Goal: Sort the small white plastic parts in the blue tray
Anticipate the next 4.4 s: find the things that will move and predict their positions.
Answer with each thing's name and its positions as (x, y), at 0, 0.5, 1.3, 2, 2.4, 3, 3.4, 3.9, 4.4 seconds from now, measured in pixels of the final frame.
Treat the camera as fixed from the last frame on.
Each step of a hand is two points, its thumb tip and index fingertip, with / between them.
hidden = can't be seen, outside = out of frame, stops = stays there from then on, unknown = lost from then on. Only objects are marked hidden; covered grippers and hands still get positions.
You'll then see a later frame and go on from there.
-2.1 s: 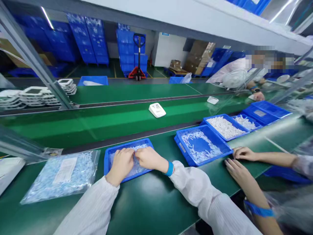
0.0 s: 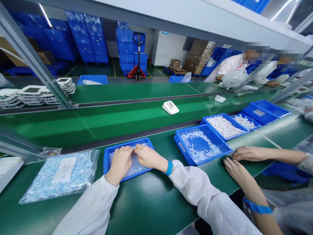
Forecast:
left hand: (130, 153)/(134, 154) (129, 149)/(133, 145) (133, 149)/(134, 150) (133, 148)/(134, 150) (133, 150)/(135, 153) (132, 152)/(136, 154) (132, 149)/(135, 150) stops
right hand: (138, 154)/(135, 155) (135, 144)/(133, 144) (133, 147)/(135, 149) (134, 147)/(137, 149) (137, 148)/(137, 152) stops

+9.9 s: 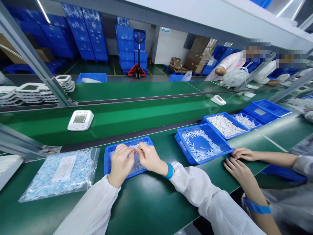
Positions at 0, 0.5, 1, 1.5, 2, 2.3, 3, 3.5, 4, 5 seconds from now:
small white plastic part: (135, 149) (135, 150) (138, 143) (136, 149) (136, 148) (137, 146) (135, 145) (136, 147) (158, 144) (139, 146)
left hand: (133, 149)/(136, 151) (134, 150)/(137, 152) (134, 148)/(137, 142) (130, 154)/(136, 156) (132, 152)/(136, 155) (132, 151)/(136, 152) (133, 148)/(134, 152) (137, 151)/(137, 156) (138, 155)/(142, 155) (112, 151)/(118, 148)
right hand: (138, 149)/(140, 154) (135, 149)/(140, 153) (138, 142)/(143, 148) (136, 148)/(141, 153) (136, 145)/(140, 150) (138, 142)/(139, 151) (135, 145)/(135, 150) (136, 145)/(140, 152) (157, 144)/(160, 152) (144, 149)/(140, 151)

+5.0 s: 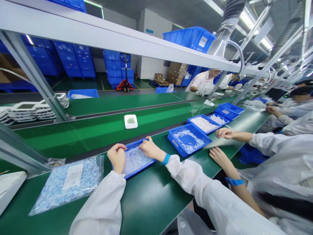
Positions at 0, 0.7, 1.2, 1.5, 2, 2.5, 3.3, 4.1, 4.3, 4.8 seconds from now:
small white plastic part: (141, 147) (189, 145) hidden hidden hidden hidden hidden hidden hidden hidden
left hand: (121, 150)/(126, 147) (126, 150)/(131, 149) (133, 155)/(135, 152) (132, 154)/(132, 155) (132, 153)/(133, 155) (134, 148)/(136, 150) (134, 150)/(134, 148) (136, 150)/(135, 149) stops
right hand: (145, 149)/(142, 151) (189, 146)/(185, 144) (169, 153)/(164, 153) (146, 149)/(144, 149) (143, 147)/(143, 148) (138, 148)/(136, 152) (139, 149)/(136, 151) (138, 145)/(136, 146) stops

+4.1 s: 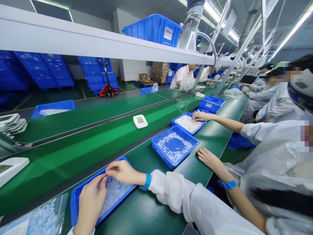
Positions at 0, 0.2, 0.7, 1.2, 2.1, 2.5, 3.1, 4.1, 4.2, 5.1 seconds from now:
right hand: (107, 172)/(105, 173) (108, 172)/(105, 173) (108, 172)/(107, 173) (111, 173)/(109, 175) (107, 171)/(108, 175) (108, 171)/(108, 175) (112, 177)/(108, 180) (104, 172)/(106, 177) (104, 173)/(107, 180) (105, 171)/(111, 178)

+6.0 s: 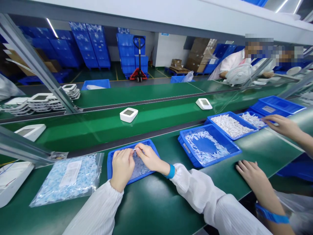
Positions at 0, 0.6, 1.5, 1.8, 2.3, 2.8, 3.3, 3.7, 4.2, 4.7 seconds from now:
small white plastic part: (134, 150) (135, 152) (135, 150) (144, 141) (194, 132) hidden hidden hidden hidden hidden
left hand: (131, 152)/(134, 154) (131, 156)/(136, 160) (133, 152)/(136, 152) (136, 153)/(137, 149) (133, 154)/(132, 149) (130, 157)/(131, 157) (129, 153)/(131, 153) (131, 155)/(133, 154) (134, 152)/(136, 151) (134, 152)/(136, 147)
right hand: (136, 148)/(136, 154) (136, 152)/(139, 158) (136, 149)/(139, 155) (145, 141)/(148, 144) (197, 132)/(198, 132) (141, 155)/(141, 153) (138, 154)/(140, 155) (138, 152)/(139, 153) (137, 147)/(136, 149) (135, 150)/(134, 148)

